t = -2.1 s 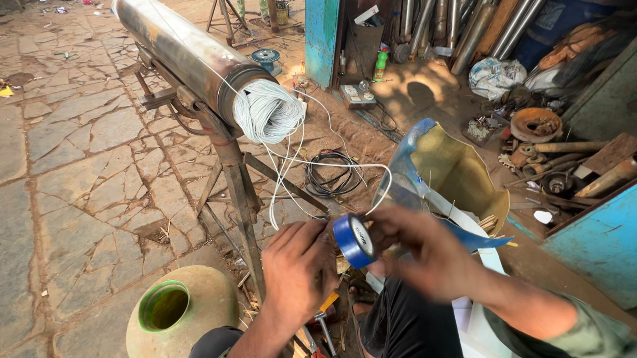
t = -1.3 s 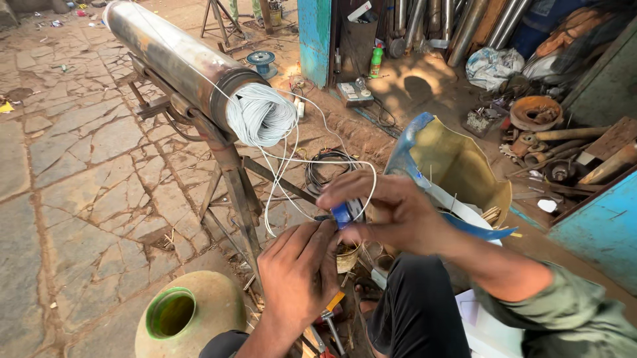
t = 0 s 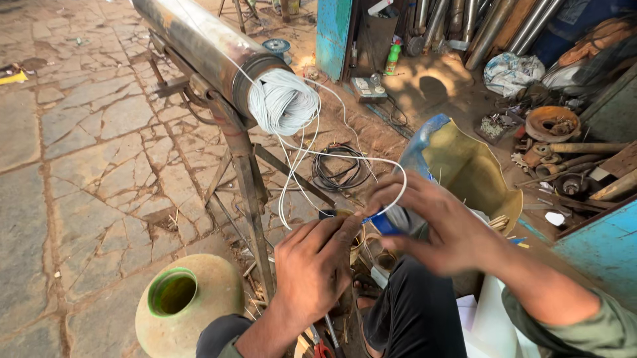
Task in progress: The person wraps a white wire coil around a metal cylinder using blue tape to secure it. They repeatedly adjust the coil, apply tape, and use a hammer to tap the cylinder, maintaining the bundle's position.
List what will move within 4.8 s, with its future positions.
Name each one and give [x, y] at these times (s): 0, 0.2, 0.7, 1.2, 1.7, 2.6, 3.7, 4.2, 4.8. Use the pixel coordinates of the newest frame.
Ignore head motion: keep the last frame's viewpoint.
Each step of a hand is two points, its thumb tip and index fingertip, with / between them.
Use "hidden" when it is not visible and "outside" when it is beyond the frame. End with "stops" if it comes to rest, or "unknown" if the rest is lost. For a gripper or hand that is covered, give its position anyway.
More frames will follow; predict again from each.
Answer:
roll of blue tape: [389, 221] [357, 212] [351, 208] [348, 216] [347, 207] [356, 226] [376, 253] [364, 238] hidden
white lead wire with blue-taped section: [366, 219] [382, 215] [378, 207] [376, 213] [374, 212] [378, 214] [382, 216] [358, 214] [348, 220]
left hand: [342, 254]/[355, 217] [347, 262]/[356, 235] [342, 260]/[352, 226] [341, 262]/[350, 234] [351, 250]/[359, 234] [341, 259]/[353, 236] [342, 281]/[353, 236] [295, 252]/[310, 214] [292, 199]/[299, 185]
right hand: [388, 251]/[380, 216] [359, 235]/[362, 198] [354, 219]/[350, 180] [358, 229]/[354, 196] [356, 231]/[353, 188] [365, 253]/[358, 214] [372, 248]/[378, 237] [329, 258]/[327, 246] [274, 332]/[275, 334]

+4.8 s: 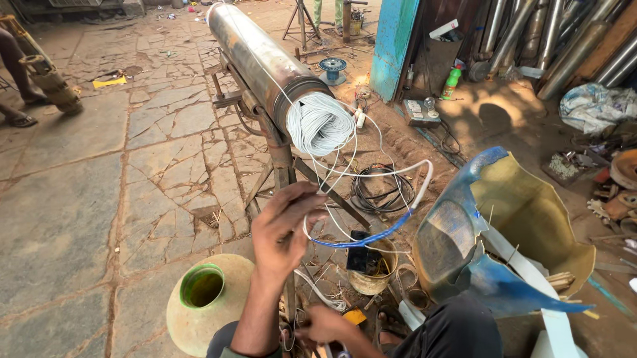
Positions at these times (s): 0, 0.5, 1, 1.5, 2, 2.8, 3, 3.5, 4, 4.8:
white lead wire with blue-taped section: [366, 240] [357, 132] [380, 120] [360, 110] [379, 118] [365, 128] [376, 130] [369, 122] [391, 123] [354, 135]
left hand: [314, 210]/[322, 197] [301, 129]/[291, 99] [307, 122]/[327, 71] [301, 131]/[335, 83] [319, 161]/[313, 146] [333, 156]/[328, 152] [333, 158]/[327, 153] [315, 144]/[314, 132] [312, 128]/[332, 99] [317, 123]/[323, 102]
right hand: [284, 337]/[285, 340] [413, 126]/[415, 108] [395, 155]/[402, 125] [394, 142]/[375, 115] [394, 133]/[382, 112] [414, 153]/[429, 101] [408, 126]/[438, 93] [416, 117]/[416, 101] [417, 136]/[435, 103] [358, 101]/[354, 78]

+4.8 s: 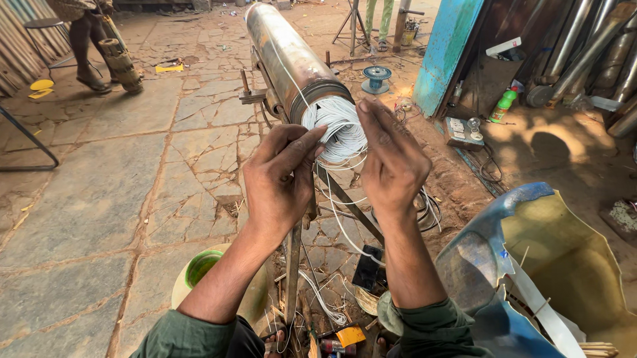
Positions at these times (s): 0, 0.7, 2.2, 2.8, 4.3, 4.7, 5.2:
white lead wire with blue-taped section: [356, 165] [351, 178] [348, 179] [346, 180] [326, 182] [331, 176] [332, 179]
left hand: [316, 148]/[322, 126] [342, 223]/[343, 213] [338, 249]/[310, 227] [343, 229]/[310, 222] [317, 165]/[290, 185] [332, 184]/[306, 182] [285, 139]/[283, 157]
right hand: [369, 127]/[363, 102] [360, 136]/[357, 115] [362, 140]/[344, 113] [355, 131]/[335, 119] [331, 153]/[332, 113] [342, 136]/[331, 114] [331, 137]/[338, 117]

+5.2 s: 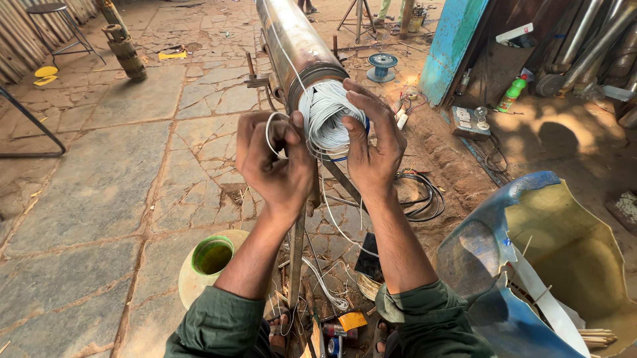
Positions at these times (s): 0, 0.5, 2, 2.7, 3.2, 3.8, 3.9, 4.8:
white lead wire with blue-taped section: [343, 158] [336, 157] [327, 156] [343, 148] [355, 142] [350, 152] [350, 155] [343, 152]
left hand: [298, 117]/[295, 135] [307, 112]/[302, 115] [318, 152]/[323, 118] [329, 162]/[335, 148] [326, 167]/[339, 148] [317, 171]/[334, 149] [317, 173]/[334, 152] [320, 133]/[312, 115]
right hand: [343, 116]/[350, 97] [319, 175]/[323, 114] [326, 132]/[328, 96] [343, 121]/[330, 98] [358, 140]/[365, 117] [357, 136]/[364, 109] [357, 137]/[365, 109] [361, 129]/[368, 103]

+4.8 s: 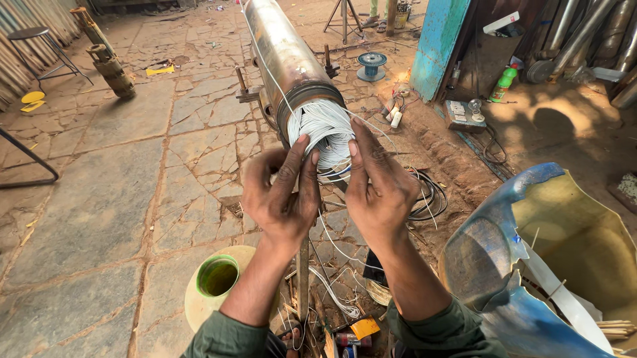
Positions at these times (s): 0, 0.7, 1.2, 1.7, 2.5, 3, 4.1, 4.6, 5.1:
white lead wire with blue-taped section: [338, 171] [334, 171] [340, 170] [337, 174] [329, 174] [325, 176] [300, 179] [304, 180] [298, 174]
left hand: [312, 153]/[302, 136] [307, 158]/[297, 134] [311, 159]/[304, 136] [331, 188]/[342, 104] [332, 178]/[342, 134] [302, 197]/[311, 138] [292, 185]/[282, 174] stops
right hand: [355, 145]/[360, 119] [347, 164]/[362, 121] [351, 152]/[363, 115] [348, 152]/[360, 110] [343, 158]/[352, 144] [340, 159]/[351, 137] [291, 181]/[275, 132] [289, 208]/[254, 156] [290, 193]/[261, 146]

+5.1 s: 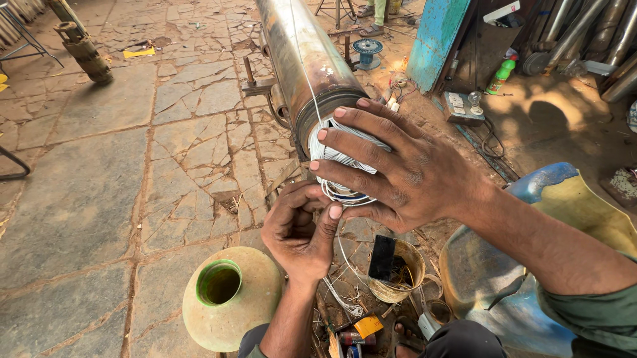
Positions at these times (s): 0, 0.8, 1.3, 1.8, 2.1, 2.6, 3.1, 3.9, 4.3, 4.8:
white lead wire with blue-taped section: [350, 197] [336, 193] [333, 195] [333, 194] [330, 191] [344, 195] [357, 201] [368, 196] [385, 172] [382, 166]
left hand: [334, 206]/[322, 192] [329, 199]/[316, 190] [328, 200]/[319, 193] [325, 190]/[313, 187] [322, 186]/[309, 180] [324, 191]/[304, 172] [327, 167]/[322, 142] [339, 173]/[343, 151] [340, 162]/[343, 131] [328, 158]/[337, 119]
right hand: [343, 221]/[316, 168] [335, 219]/[309, 166] [337, 212]/[311, 165] [328, 210]/[309, 166] [324, 208]/[308, 165] [346, 213]/[325, 165] [346, 211]/[343, 137] [387, 169]/[398, 133] [383, 171]/[390, 134] [378, 168]/[385, 132]

